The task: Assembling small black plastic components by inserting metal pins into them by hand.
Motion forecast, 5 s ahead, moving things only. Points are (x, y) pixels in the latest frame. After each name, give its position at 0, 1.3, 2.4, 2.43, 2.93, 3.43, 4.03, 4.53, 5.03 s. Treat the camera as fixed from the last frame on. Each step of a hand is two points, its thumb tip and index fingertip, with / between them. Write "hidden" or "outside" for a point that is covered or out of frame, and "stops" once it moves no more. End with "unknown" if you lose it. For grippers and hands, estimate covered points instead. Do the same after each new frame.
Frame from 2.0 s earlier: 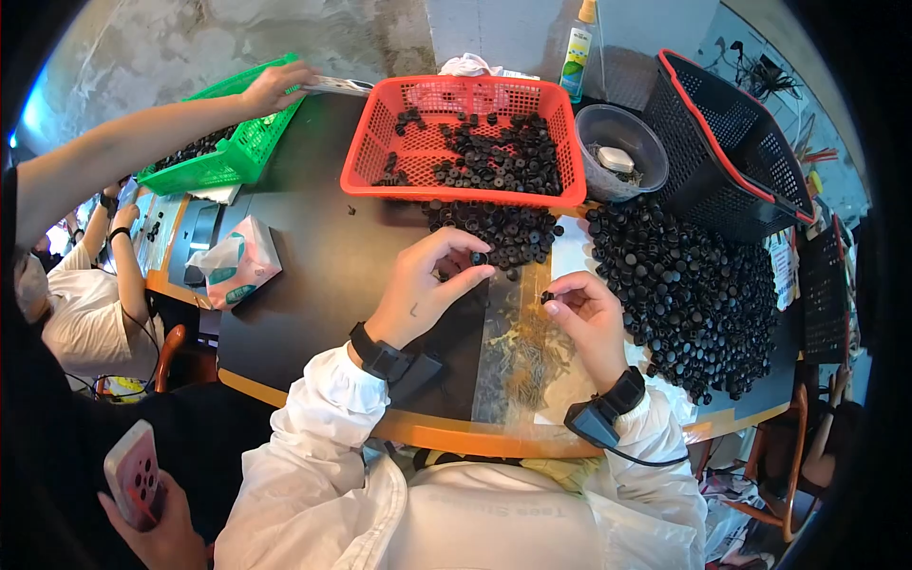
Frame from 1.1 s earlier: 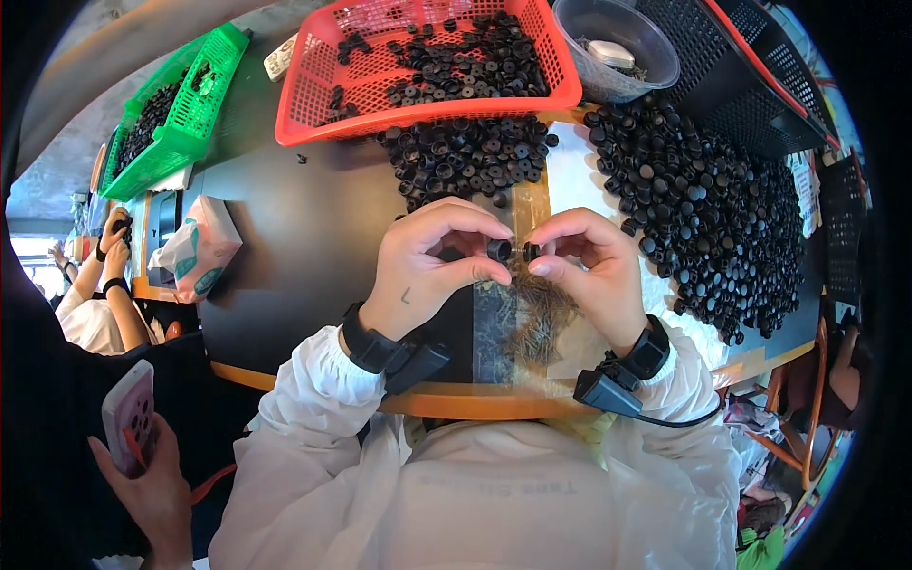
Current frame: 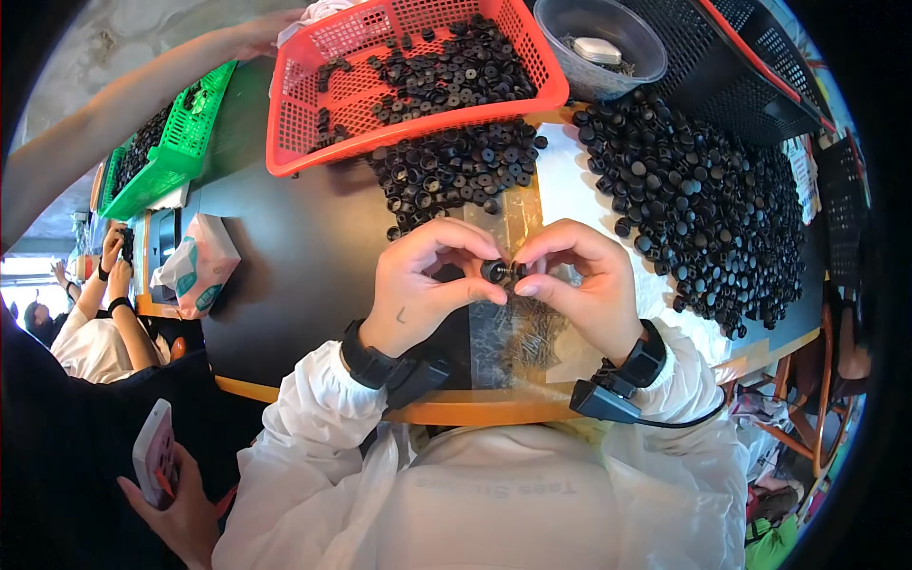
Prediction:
black plastic cap: (494, 271) (499, 289) (500, 289) (500, 289) (500, 292) (501, 314) hidden hidden hidden
small black plastic insert: (519, 271) (511, 289) (509, 291) (509, 292) (507, 295) (505, 314) hidden hidden hidden
left hand: (498, 294)/(489, 251) (504, 308)/(492, 272) (511, 312)/(483, 275) (510, 317)/(485, 275) (505, 319)/(501, 274) (510, 329)/(502, 297) (412, 246)/(410, 232) (456, 260)/(459, 247) (506, 265)/(502, 252)
right hand: (516, 286)/(520, 260) (505, 310)/(518, 282) (509, 300)/(487, 257) (510, 304)/(486, 262) (511, 308)/(488, 274) (505, 322)/(484, 300) (733, 189)/(740, 160) (558, 211)/(553, 185) (502, 210)/(495, 188)

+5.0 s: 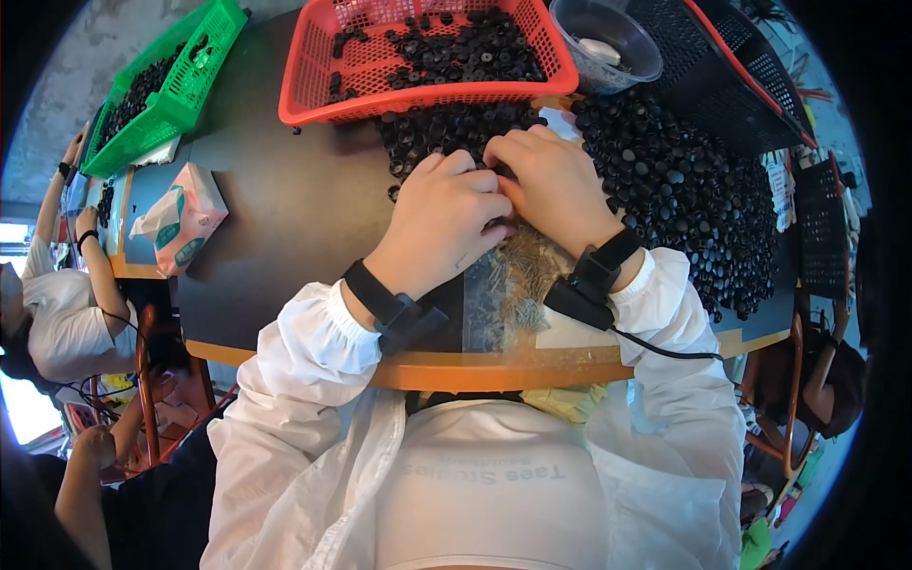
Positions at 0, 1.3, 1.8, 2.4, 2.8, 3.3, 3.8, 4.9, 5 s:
small black plastic insert: hidden (520, 206) (546, 184) (530, 204) (514, 219) (511, 225) (509, 235) (503, 231) (502, 232)
black plastic cap: hidden hidden hidden (482, 193) (498, 221) (495, 225) stops
thin metal pin: hidden (512, 208) (535, 184) (518, 207) hidden hidden hidden hidden hidden
left hand: (502, 233)/(500, 219) (503, 225)/(493, 184) (430, 216)/(429, 179) (472, 214)/(476, 192) (499, 242)/(493, 201) (498, 245)/(490, 204) (494, 247)/(498, 188) stops
right hand: (500, 182)/(496, 160) (524, 217)/(518, 193) (551, 190)/(540, 171) (531, 217)/(525, 191) (516, 234)/(515, 204) (512, 240)/(512, 210) (509, 249)/(515, 225) stops

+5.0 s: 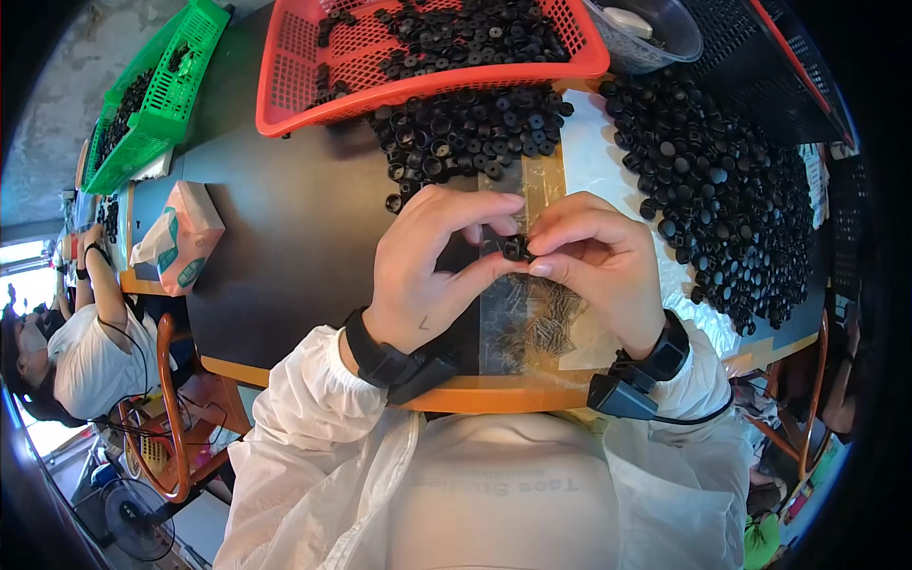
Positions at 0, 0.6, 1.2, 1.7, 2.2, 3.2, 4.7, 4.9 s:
small black plastic insert: (523, 249) (526, 253) (524, 259) (530, 277) (519, 281) (529, 314) hidden hidden
black plastic cap: (513, 248) (519, 251) (520, 259) (525, 277) (513, 279) (526, 314) hidden hidden
left hand: (514, 265)/(512, 200) (523, 269)/(518, 204) (520, 274)/(517, 216) (525, 303)/(522, 250) (513, 313)/(516, 257) (500, 315)/(534, 293) (471, 211)/(470, 199) (494, 261)/(495, 247)
right hand: (535, 272)/(532, 241) (536, 266)/(541, 240) (533, 266)/(526, 229) (531, 300)/(515, 259) (523, 307)/(515, 261) (532, 328)/(526, 302) (517, 188)/(510, 160) (507, 185)/(506, 164)

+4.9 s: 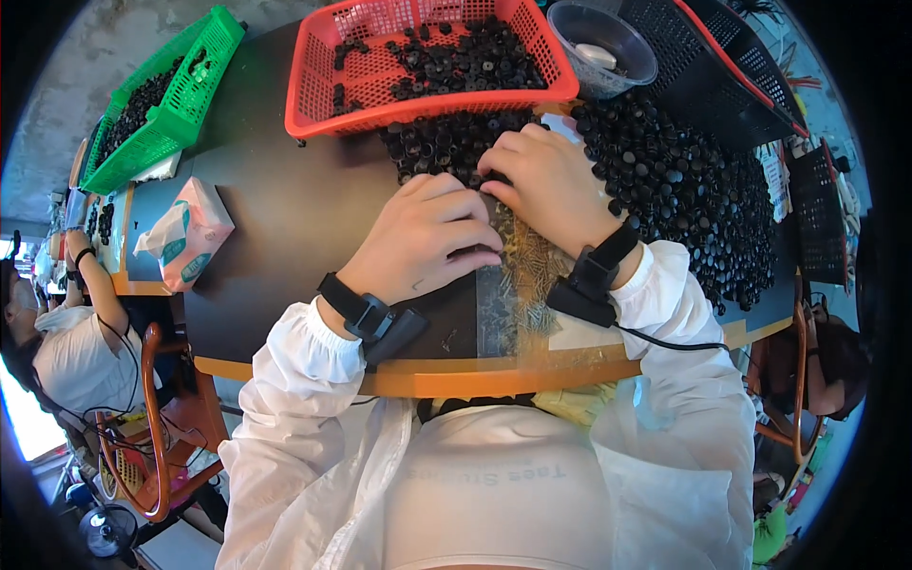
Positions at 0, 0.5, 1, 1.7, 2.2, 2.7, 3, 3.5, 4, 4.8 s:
small black plastic insert: hidden (554, 183) (552, 185) (542, 206) (555, 210) (541, 221) (540, 233) stops
left hand: (486, 251)/(487, 237) (444, 354)/(457, 323) (480, 282)/(481, 259) (492, 252)/(498, 239) (510, 234)/(519, 209) (518, 234)/(521, 208) (516, 244)/(522, 217) (465, 196)/(469, 161) (456, 186)/(467, 159) (517, 249)/(521, 211)
right hand: (494, 191)/(494, 172) (554, 194)/(554, 174) (560, 199)/(552, 170) (545, 218)/(536, 191) (555, 219)/(537, 197) (545, 223)/(533, 211) (541, 245)/(540, 220) (545, 237)/(537, 214) (545, 243)/(538, 219) (538, 243)/(536, 217)

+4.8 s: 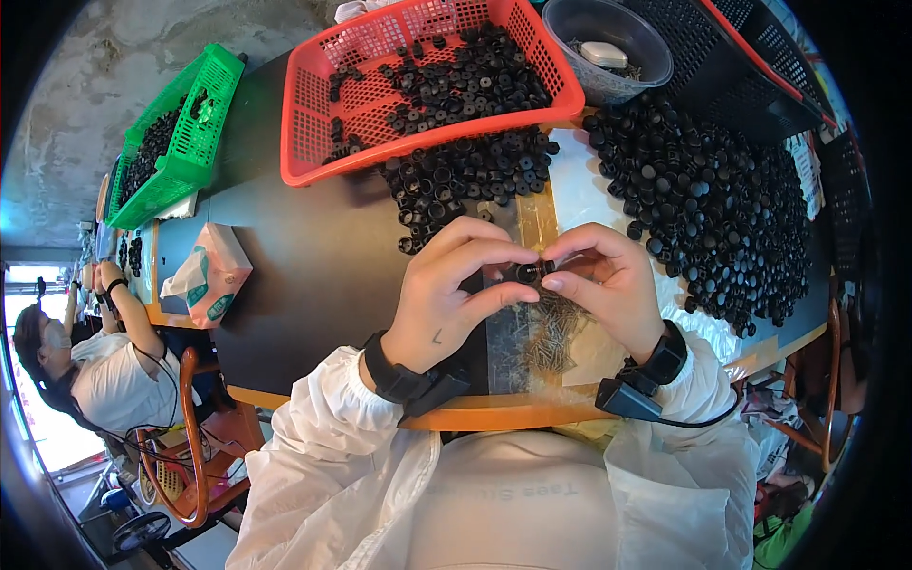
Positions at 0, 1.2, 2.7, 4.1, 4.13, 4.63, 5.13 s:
small black plastic insert: (547, 266) (539, 297) (542, 312) hidden hidden hidden hidden
black plastic cap: (527, 272) (529, 295) (537, 313) (627, 211) (647, 175) hidden hidden
left hand: (526, 290)/(527, 252) (532, 315)/(537, 250) (536, 332)/(544, 277) (519, 330)/(517, 283) (513, 320)/(511, 281) (462, 236)/(467, 227) (511, 291)/(524, 282)
right hand: (547, 283)/(545, 255) (537, 311)/(550, 288) (539, 313)/(526, 318) (608, 248)/(604, 210) (648, 217)/(647, 182) (625, 178)/(621, 148) (543, 163)/(542, 147)

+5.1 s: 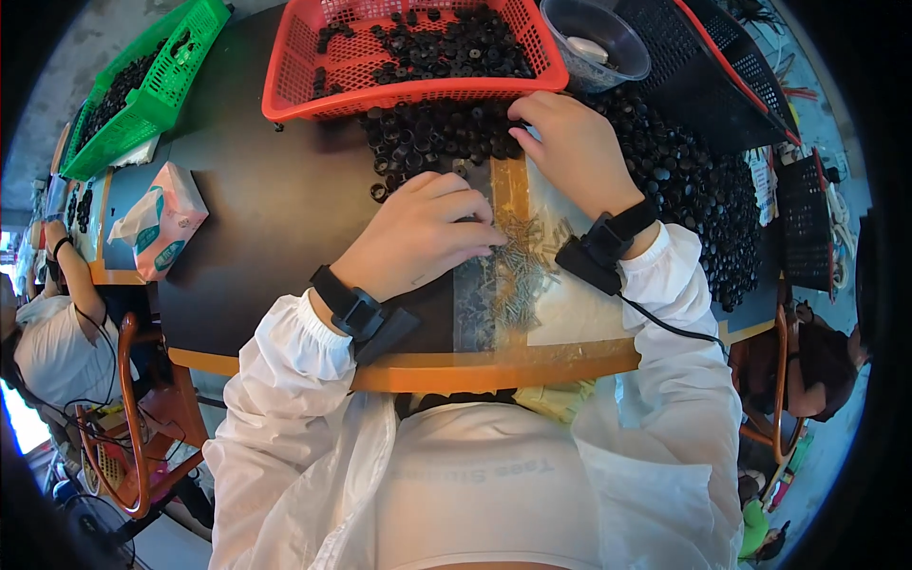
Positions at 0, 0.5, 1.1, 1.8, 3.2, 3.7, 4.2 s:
small black plastic insert: hidden (535, 181) (513, 205) (507, 217) (528, 200) (515, 216) (504, 238)
thin metal pin: hidden hidden (502, 209) (501, 217) (519, 200) (506, 217) hidden
left hand: (480, 249)/(495, 239) (487, 249)/(491, 240) (480, 213)/(488, 197) (478, 224)/(487, 208) (410, 221)/(423, 180) (429, 222)/(440, 191) (479, 251)/(484, 216)
right hand: (520, 133)/(521, 120) (539, 197)/(527, 169) (519, 221)/(507, 195) (514, 230)/(501, 204) (528, 218)/(526, 185) (518, 236)/(513, 203) (505, 252)/(501, 224)

